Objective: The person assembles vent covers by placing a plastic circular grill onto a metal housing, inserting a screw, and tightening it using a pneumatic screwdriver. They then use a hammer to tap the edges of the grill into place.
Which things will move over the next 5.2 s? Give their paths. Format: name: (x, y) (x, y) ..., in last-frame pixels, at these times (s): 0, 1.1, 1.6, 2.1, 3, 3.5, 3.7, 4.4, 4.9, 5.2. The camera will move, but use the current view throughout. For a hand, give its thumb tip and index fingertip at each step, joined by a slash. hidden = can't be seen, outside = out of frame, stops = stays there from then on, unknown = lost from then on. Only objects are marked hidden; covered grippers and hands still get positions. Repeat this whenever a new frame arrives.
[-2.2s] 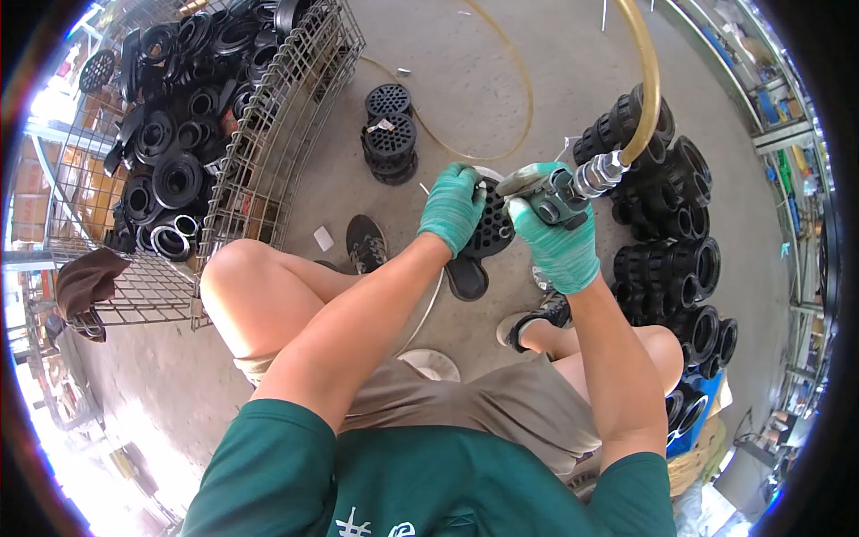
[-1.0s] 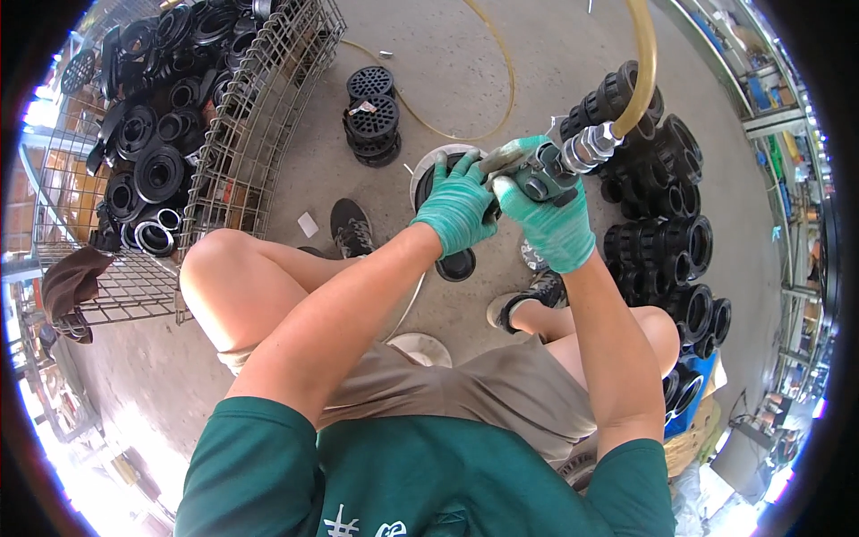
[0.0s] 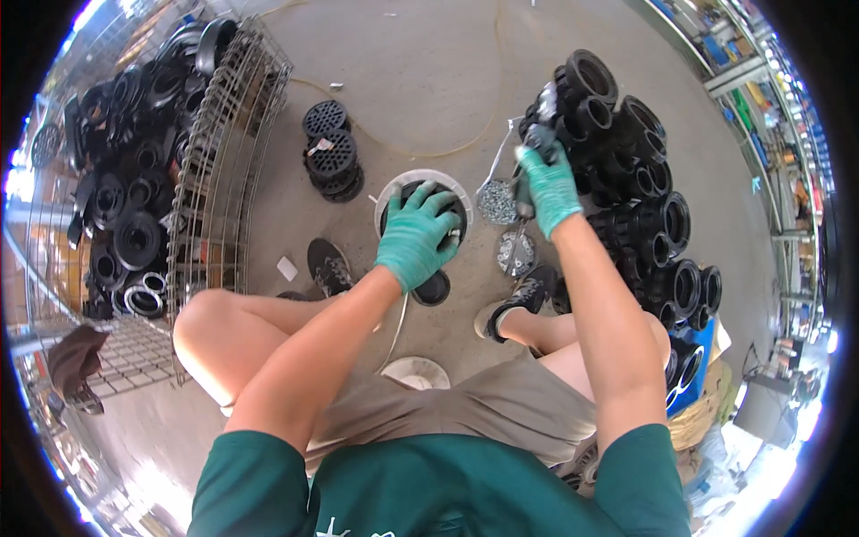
pneumatic screwdriver: (534, 158) (485, 217) stops
black housing with fitted grill: (427, 228) (439, 218) (419, 226) (612, 254) (594, 309) (590, 304) (596, 303) (585, 310) stops
left hand: (452, 239)/(455, 226) (446, 243)/(449, 225) (424, 228)/(424, 177) (668, 379)/outside (238, 130)/(234, 79) (252, 147)/(245, 106) (274, 144)/(268, 103) (258, 161)/(256, 127) (272, 160)/(271, 129) (284, 159)/(283, 125)
right hand: (520, 151)/(530, 145) (474, 219)/(482, 210) (497, 264)/(497, 230) (606, 283)/(559, 204) (555, 315)/(562, 311) (557, 308)/(566, 303) (563, 301)/(573, 294) (548, 342)/(549, 336) (549, 348)/(546, 337) (552, 359)/(550, 356)

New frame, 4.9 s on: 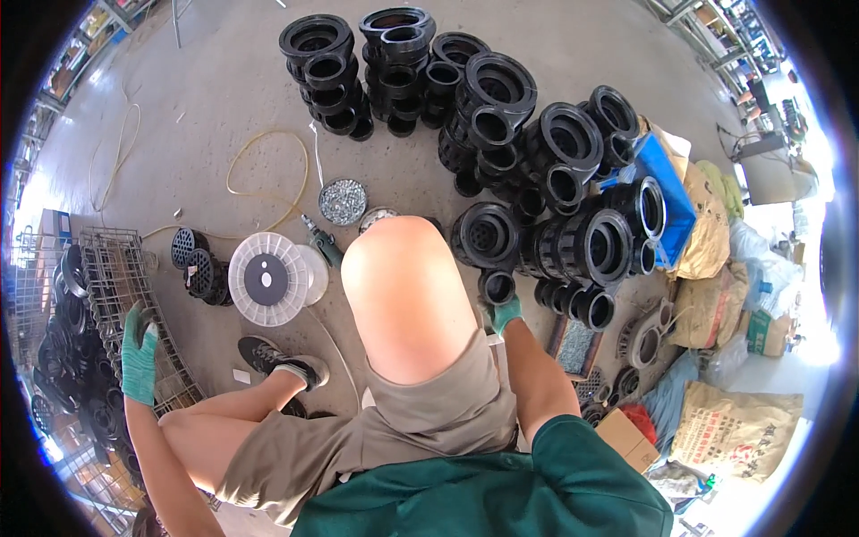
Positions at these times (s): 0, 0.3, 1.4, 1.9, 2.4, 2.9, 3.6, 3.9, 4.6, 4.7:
black spiral housing: (139, 431) (139, 431) (139, 431) (139, 431) (139, 431) (154, 427) (92, 397) (100, 349) (310, 292) (304, 273)
left hand: (152, 325)/(140, 302) (155, 320)/(142, 295) (154, 355)/(137, 326) (158, 316)/(140, 292) (101, 358)/(92, 353) (147, 432)/(139, 442) (83, 405)/(68, 400) (84, 366)/(63, 350) (208, 324)/(194, 285) (179, 308)/(147, 269)
right hand: (505, 282)/(495, 275) (511, 292)/(510, 289) (458, 266)/(465, 246) (489, 88)/(490, 78) (300, 217)/(288, 206) (354, 199)/(348, 187) (276, 226)/(262, 213) (197, 216)/(217, 231) (312, 278)/(318, 278) (299, 261)/(318, 242)

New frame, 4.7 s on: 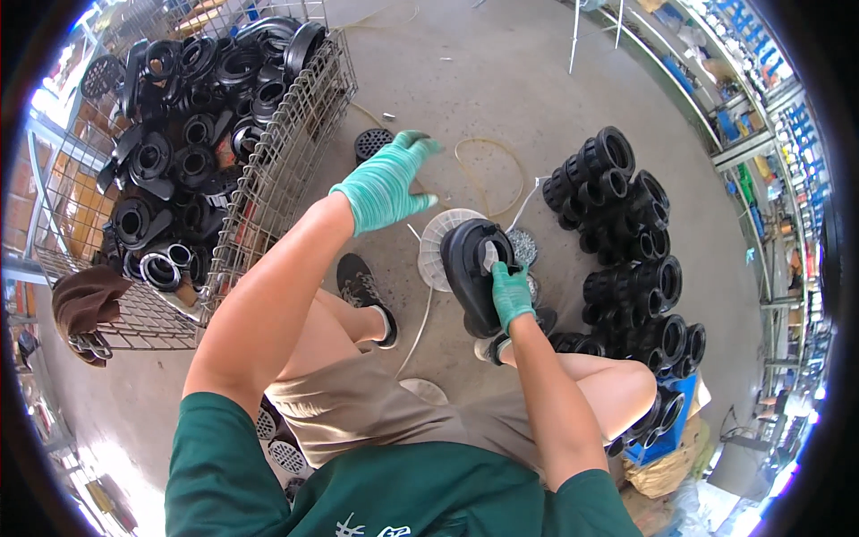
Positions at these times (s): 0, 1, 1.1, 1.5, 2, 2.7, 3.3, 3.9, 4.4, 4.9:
left hand: (429, 199)/(441, 147) (418, 193)/(423, 142) (434, 198)/(433, 154) (443, 207)/(449, 164) (437, 205)/(444, 163) (376, 46)/(361, 6) (308, 440)/(301, 433) (318, 352)/(310, 332) (315, 373)/(299, 352) (240, 299)/(239, 280)
right hand: (496, 262)/(506, 261) (485, 265)/(508, 266) (493, 260)/(521, 254) (491, 246)/(516, 240) (484, 258)/(505, 245) (500, 296)/(498, 272) (523, 308)/(517, 290) (521, 307)/(519, 289) (521, 309)/(521, 286) (513, 309)/(514, 289)

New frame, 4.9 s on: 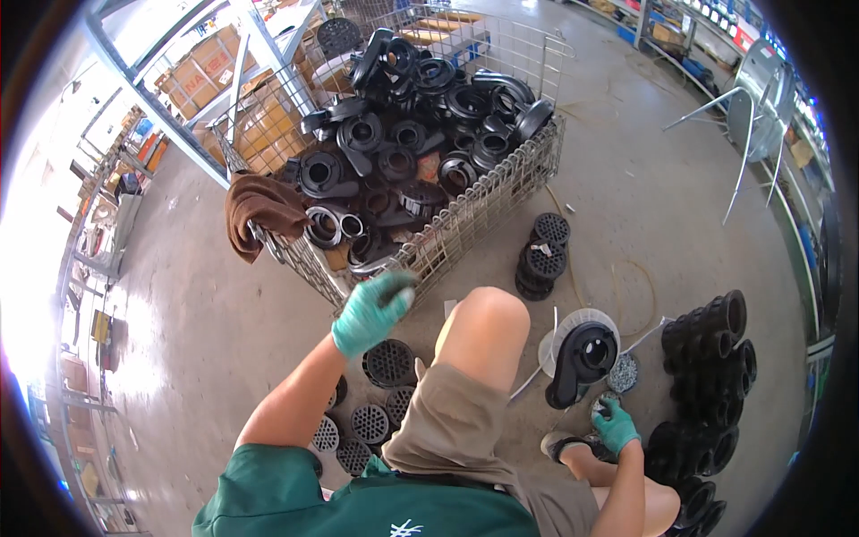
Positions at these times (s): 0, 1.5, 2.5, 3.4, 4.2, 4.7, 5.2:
round black perforated grill: (338, 38) (336, 39) outside (638, 337) (625, 337) stops
left hand: (409, 293)/(415, 278) (333, 55)/(318, 58) (444, 6)/(459, 8) (583, 364)/(586, 332) (563, 377)/(583, 318) stops
right hand: (594, 418)/(603, 402) (666, 369)/(671, 364) (664, 306)/(677, 281) (614, 361)/(612, 356) (604, 361)/(609, 361) (614, 364)/(597, 366) (606, 365)/(597, 371)

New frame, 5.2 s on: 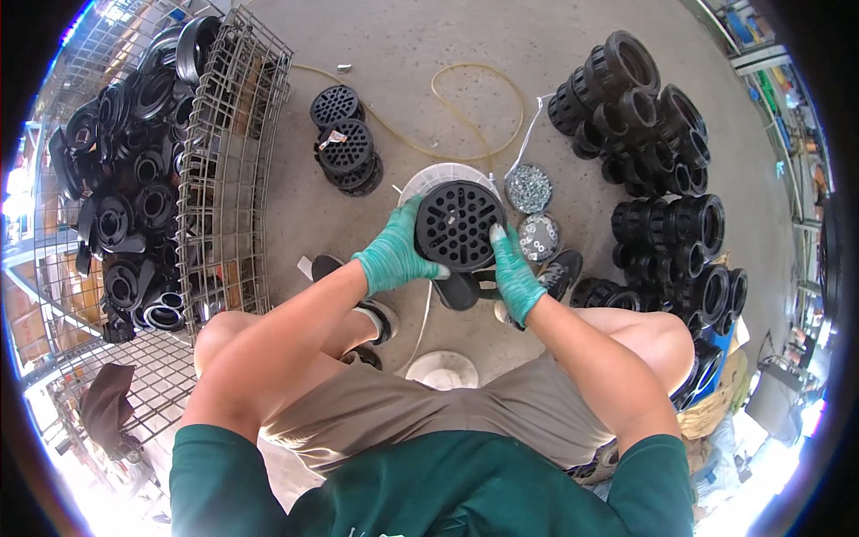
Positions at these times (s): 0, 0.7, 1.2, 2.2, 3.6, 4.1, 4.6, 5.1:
left hand: (446, 274)/(428, 194) (431, 270)/(422, 187) (439, 272)/(420, 189) (436, 271)/(426, 189) (436, 235)/(443, 168) (407, 229)/(413, 168) (410, 246)/(422, 175) (410, 248)/(428, 180)
right hand: (492, 225)/(492, 224) (477, 227)/(484, 214) (486, 219)/(493, 200) (489, 220)/(495, 204) (547, 211)/(551, 200) (524, 189)/(529, 181) (550, 191)/(548, 184) (555, 190)/(546, 184)

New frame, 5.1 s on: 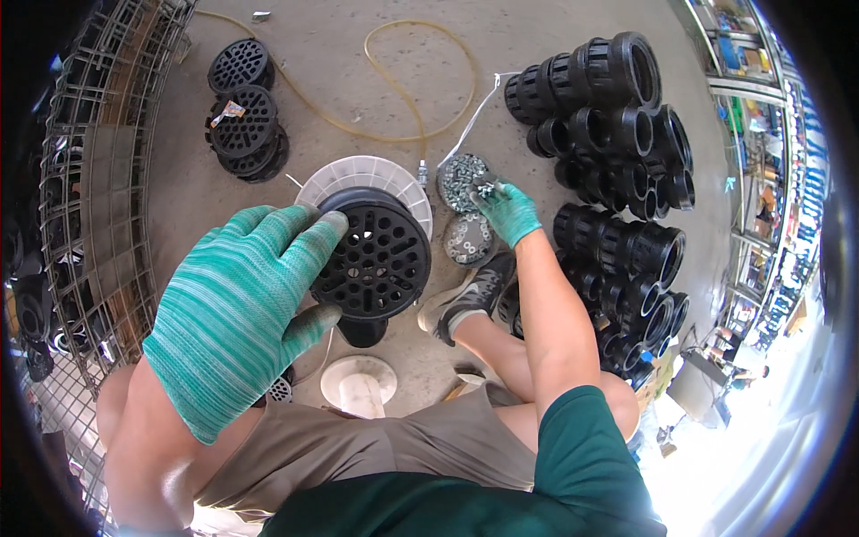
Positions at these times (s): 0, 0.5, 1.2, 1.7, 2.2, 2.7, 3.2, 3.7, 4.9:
small silver screw: (481, 192) (483, 193) (487, 195) (506, 197) (361, 351) (427, 289) (297, 261) (319, 229) (401, 348)
left hand: (311, 317)/(337, 219) (319, 321)/(341, 222) (319, 331)/(343, 233) (335, 324)/(355, 231) (324, 202)/(418, 263) (399, 314)/(439, 276) (284, 272)/(304, 203) (315, 237)/(325, 196) (417, 332)/(431, 323)
right hand: (498, 184)/(487, 175) (493, 188)/(489, 175) (493, 192)/(487, 181) (508, 193)/(508, 183) (380, 371)/(355, 330) (447, 311)/(458, 261) (459, 244)/(471, 220) (454, 234)/(458, 222) (530, 315)/(513, 291)

